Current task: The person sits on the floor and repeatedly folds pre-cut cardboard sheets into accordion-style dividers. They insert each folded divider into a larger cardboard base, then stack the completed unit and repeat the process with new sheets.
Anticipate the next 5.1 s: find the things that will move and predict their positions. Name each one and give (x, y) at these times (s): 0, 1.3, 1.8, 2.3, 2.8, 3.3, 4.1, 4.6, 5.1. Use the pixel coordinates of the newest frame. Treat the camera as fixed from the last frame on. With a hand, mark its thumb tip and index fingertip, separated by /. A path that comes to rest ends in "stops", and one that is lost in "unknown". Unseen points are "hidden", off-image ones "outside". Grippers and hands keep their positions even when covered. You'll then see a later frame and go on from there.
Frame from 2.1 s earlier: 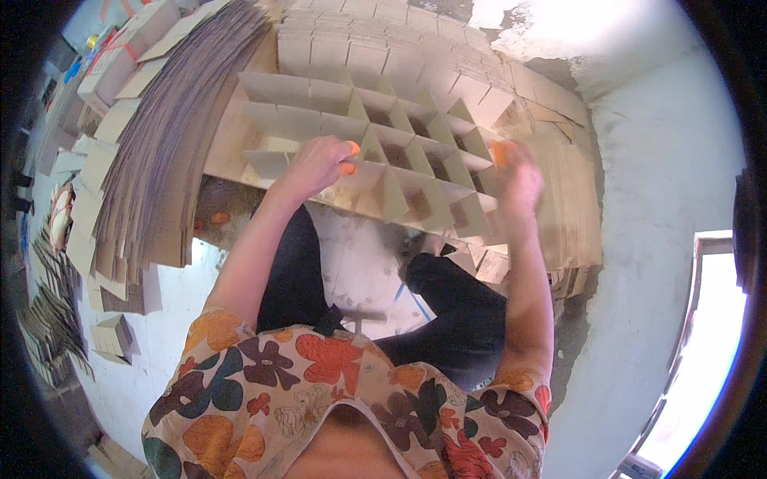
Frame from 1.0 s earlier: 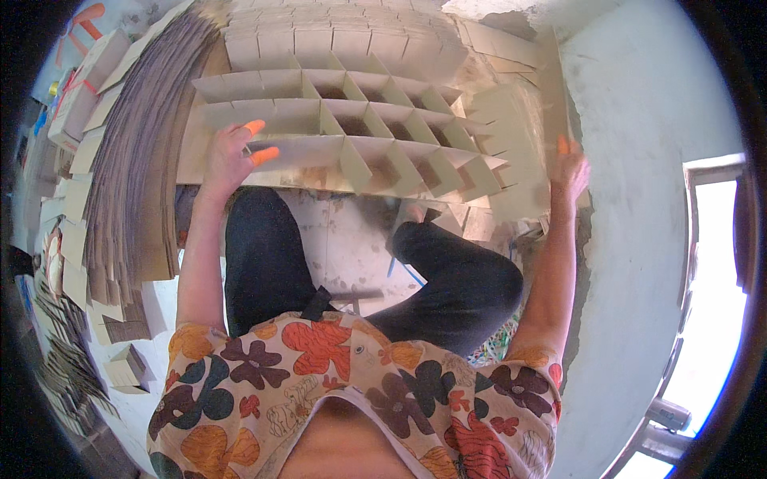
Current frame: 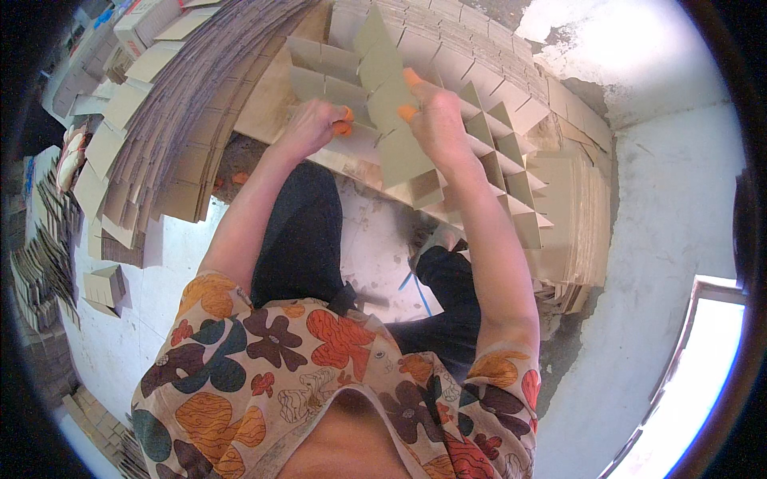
cardboard divider grid: (413, 138) (431, 145) (441, 145) (441, 145) (388, 124) (445, 144) (434, 131) (427, 141) (408, 136)
short slotted cardboard strip: (388, 102) (389, 111) (395, 135) (395, 135) (395, 135) (395, 135) (395, 135) (395, 135) hidden
short slotted cardboard strip: (554, 218) (554, 218) (554, 218) (586, 205) (443, 94) (357, 83) (345, 94) (339, 108) hidden
left hand: (347, 129)/(346, 122) (355, 136)/(354, 129) (350, 138)/(351, 114) (334, 135)/(331, 111) (317, 132)/(317, 120) (322, 128)/(320, 125) (327, 124)/(324, 117) (325, 127)/(327, 107) (362, 101)/(390, 69)
right hand: (406, 108)/(409, 83) (396, 131)/(395, 127) (566, 214)/(576, 201) (581, 239)/(591, 242) (476, 119)/(490, 97) (385, 92)/(388, 63) (364, 102)/(365, 99) (376, 98)/(383, 97) (433, 161)/(450, 136)

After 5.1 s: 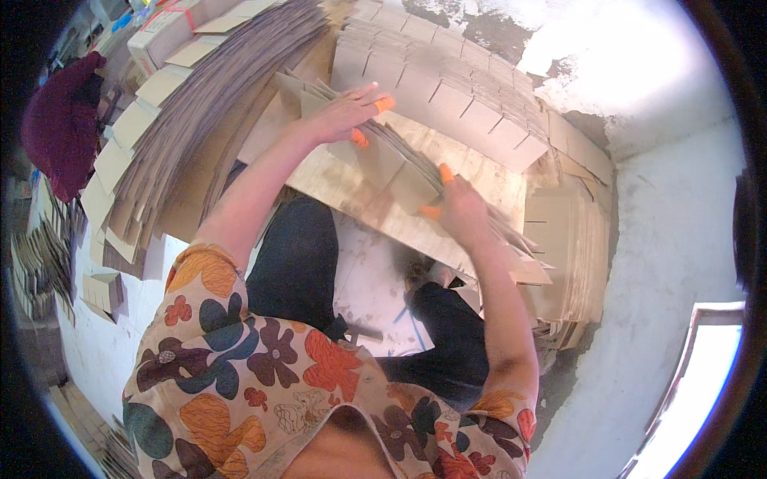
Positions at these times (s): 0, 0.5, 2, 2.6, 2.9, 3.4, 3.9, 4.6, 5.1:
cardboard divider grid: (405, 174) (390, 171) hidden hidden hidden hidden hidden hidden hidden
short slotted cardboard strip: (549, 245) (549, 245) (550, 255) (553, 251) (545, 256) (543, 249) (538, 239) (577, 181) (572, 156)
left hand: (361, 138)/(389, 107) (342, 150)/(340, 145) outside unknown
right hand: (427, 201)/(444, 175) (443, 207)/(442, 188) (574, 282)/(582, 280) (566, 275)/(573, 272) (559, 280)/(564, 280) (548, 276)/(570, 267) (548, 269)/(562, 265) (594, 209)/(599, 207) (572, 189)/(588, 181)

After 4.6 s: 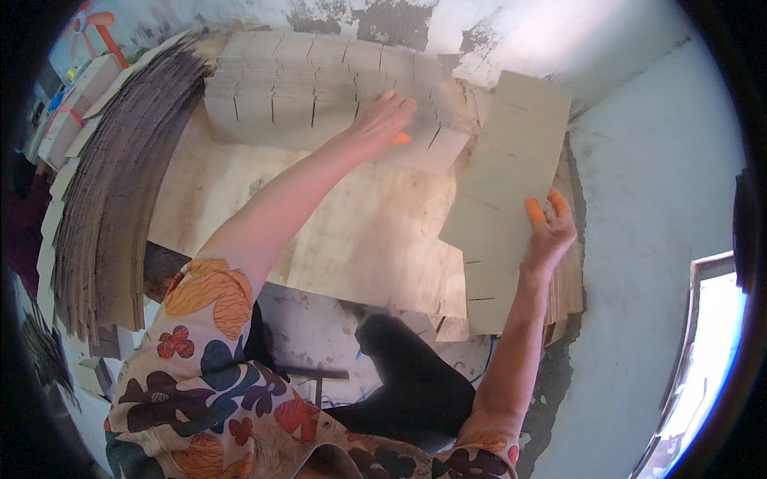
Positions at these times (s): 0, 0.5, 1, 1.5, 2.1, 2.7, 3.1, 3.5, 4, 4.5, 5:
short slotted cardboard strip: (509, 168) (492, 136) (478, 132) (466, 137) (469, 139) (468, 131) (462, 140) (461, 146) (459, 158) (455, 157) (459, 165)
long slotted cardboard strip: (330, 126) (335, 121) (333, 148) (330, 161) (342, 185) (357, 200) (355, 205) (354, 207) (358, 222) (356, 224) (354, 229)
long slotted cardboard strip: hidden hidden (330, 121) (330, 121) (330, 121) (328, 124) (328, 137) (342, 154) (357, 176) stops
left hand: (404, 136)/(407, 112) (410, 124)/(413, 118) (407, 156)/(409, 154) (425, 177)/(430, 175) (438, 195)/(426, 179) (405, 124)/(411, 114) (418, 136)/(421, 132) (439, 165)/(432, 156) (403, 129)/(408, 108) (407, 114)/(413, 108) (416, 114)/(419, 112)
right hand: (539, 198)/(546, 192) (505, 178)/(525, 164) (493, 171)/(511, 156) (472, 184)/(497, 150) (456, 207)/(485, 169) (454, 210)/(484, 170) (450, 213)/(479, 169) (453, 221)/(477, 178) (459, 246)/(473, 199) stops

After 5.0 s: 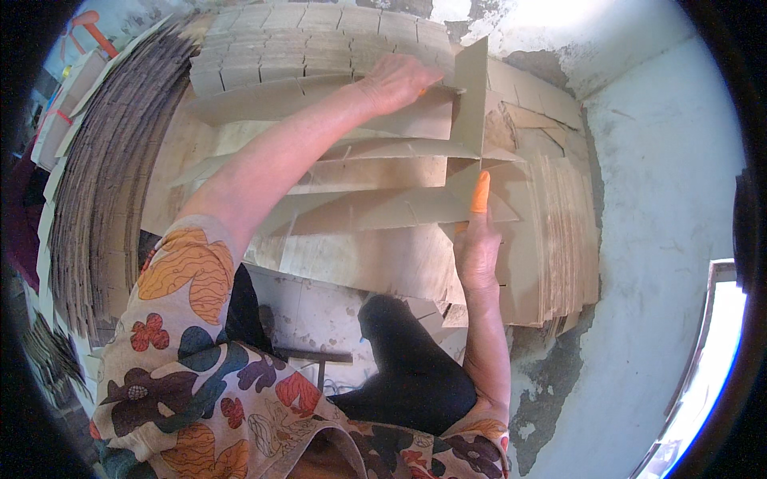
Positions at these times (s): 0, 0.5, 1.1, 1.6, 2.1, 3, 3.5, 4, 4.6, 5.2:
short slotted cardboard strip: (469, 138) (471, 164) (461, 239) (454, 247) stops
long slotted cardboard strip: (348, 211) (335, 245) (324, 256) (324, 260) (320, 266) (297, 275) stops
long slotted cardboard strip: (348, 150) (340, 172) (328, 208) (316, 208) (316, 208) (316, 208) (314, 200) (313, 200) (307, 224) (307, 224)
long slotted cardboard strip: (324, 96) (319, 110) (326, 164) (318, 158) (318, 158) (309, 131) (330, 126) stops
short slotted cardboard strip: hidden hidden (514, 227) (510, 236) (599, 224) (431, 236) (405, 272) (389, 266) (373, 301) (373, 301)
short slotted cardboard strip: hidden hidden hidden hidden (488, 404) (488, 404) (488, 404) (488, 404) (511, 260) (594, 233)
left hand: (420, 82)/(424, 80) (436, 97)/(430, 93) (385, 156)/(381, 132) (313, 246)/(306, 217) (333, 249)/(322, 215) (347, 195)/(340, 180) (333, 187)/(332, 175) (335, 186)/(332, 174) (306, 224)/(298, 197) (314, 249)/(304, 224)
right hand: (466, 224)/(484, 177) (478, 244)/(493, 188) (495, 267)/(504, 240) (530, 282)/(551, 273) (595, 277)/(603, 271) (482, 267)/(504, 231) (464, 270)/(480, 233) (450, 258)/(449, 228) (526, 278)/(548, 258) (573, 257)/(599, 240)

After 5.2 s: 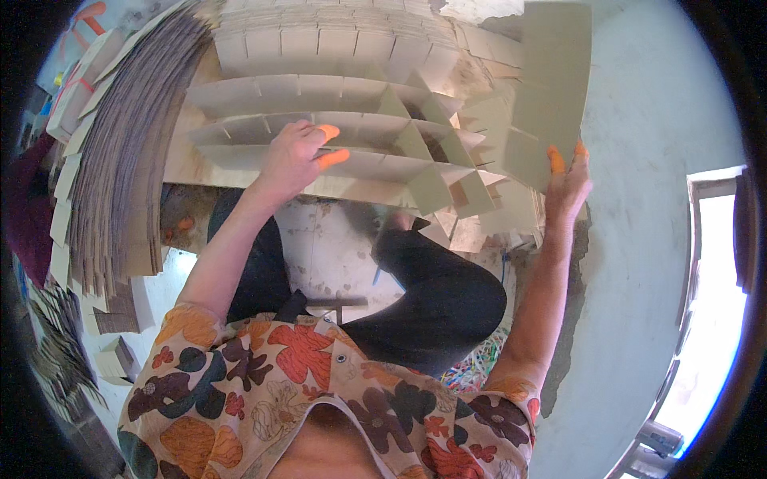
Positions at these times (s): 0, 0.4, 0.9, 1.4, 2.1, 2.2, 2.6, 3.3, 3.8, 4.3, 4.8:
long slotted cardboard strip: (340, 127) (340, 127) (326, 120) (337, 121) stops
short slotted cardboard strip: (549, 102) (409, 95) (377, 116) (372, 125) (366, 135) (366, 135) (366, 135) (366, 135) hidden hidden hidden
short slotted cardboard strip: hidden hidden hidden hidden (498, 148) (499, 148) (516, 146) (435, 124) (339, 90) (318, 116) (319, 131)
left hand: (340, 155)/(332, 135) (352, 162)/(347, 150) (352, 161)/(345, 150) (353, 163)/(347, 152) (304, 161)/(297, 144) (305, 161)/(298, 145) (302, 160)/(295, 142) (285, 153)/(274, 137) (303, 154)/(299, 141) stops
right hand: (549, 150)/(568, 135) (454, 137)/(464, 87) (417, 139)/(407, 98) (395, 158)/(387, 125) (501, 189)/(525, 179) (502, 190)/(524, 179) (530, 176)/(544, 166) (475, 129)/(481, 139) (380, 100)/(384, 69) (342, 118)/(337, 104) (385, 111)/(407, 89)

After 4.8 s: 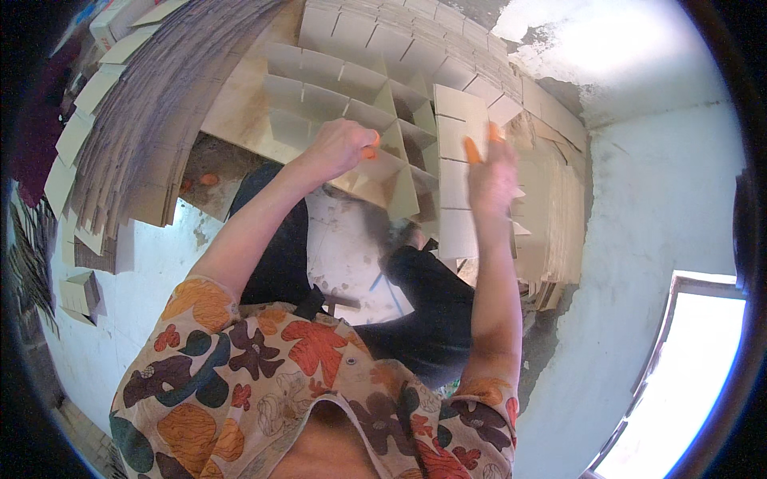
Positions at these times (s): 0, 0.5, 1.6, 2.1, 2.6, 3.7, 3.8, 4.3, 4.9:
long slotted cardboard strip: (383, 165) (379, 162) (361, 159) (377, 162) (373, 156) hidden hidden (371, 152) (369, 148)
short slotted cardboard strip: (461, 170) (483, 174) (360, 103) (348, 128) (348, 128) hidden hidden hidden hidden
short slotted cardboard strip: hidden (458, 159) (458, 159) (458, 159) (475, 173) (294, 79) (291, 82) (281, 89) (296, 99)
left hand: (369, 153)/(364, 146) (369, 154)/(362, 142) (326, 139)/(324, 130) (326, 135)/(325, 128) (325, 134)/(321, 125) (296, 126)/(292, 119) (297, 126)/(294, 119) (299, 127)/(295, 119) (304, 125)/(305, 115)
right hand: (457, 145)/(481, 133) (498, 177)/(500, 180) (386, 96)/(386, 85) (390, 116)/(410, 99) (488, 182)/(493, 183) (342, 65)/(349, 50) (337, 66)/(342, 52) (326, 75)/(329, 65) (316, 81)/(319, 75)

